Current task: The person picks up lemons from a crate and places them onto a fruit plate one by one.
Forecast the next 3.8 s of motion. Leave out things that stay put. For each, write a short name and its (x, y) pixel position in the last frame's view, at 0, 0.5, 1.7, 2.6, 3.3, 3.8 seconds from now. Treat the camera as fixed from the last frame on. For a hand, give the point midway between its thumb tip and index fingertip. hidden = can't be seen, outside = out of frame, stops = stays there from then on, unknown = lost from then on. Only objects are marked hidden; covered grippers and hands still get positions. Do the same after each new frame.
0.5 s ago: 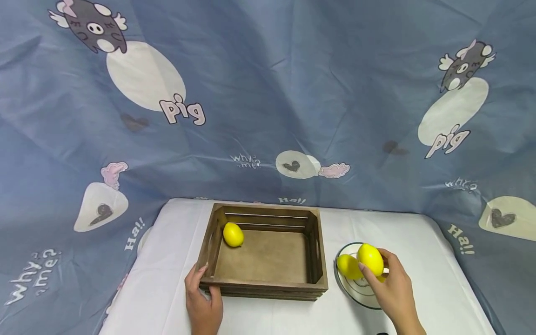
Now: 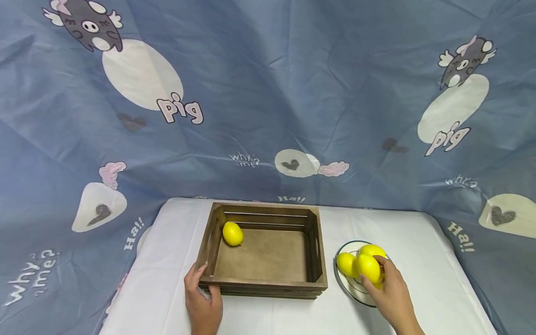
yellow lemon: (368, 268) (365, 279) (363, 284) stops
right hand: (364, 267) (361, 280) (356, 275) (306, 218) (248, 233) (230, 238)

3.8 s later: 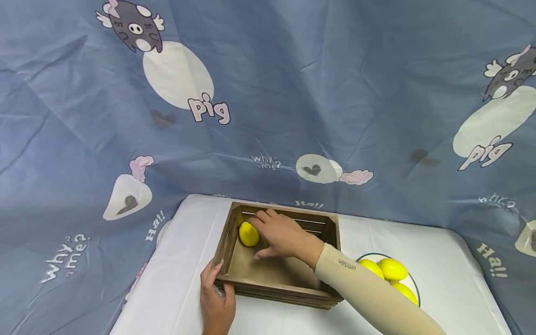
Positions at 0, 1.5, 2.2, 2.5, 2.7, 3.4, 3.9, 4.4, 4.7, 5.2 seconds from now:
yellow lemon: (249, 234) (255, 249) (251, 245) (248, 246) (248, 245) (259, 238) (299, 236) (353, 262) (395, 274) (382, 291)
right hand: (247, 239) (247, 254) (241, 250) (239, 249) (240, 249) (247, 239) (284, 237) (336, 260) (377, 268) (371, 285)

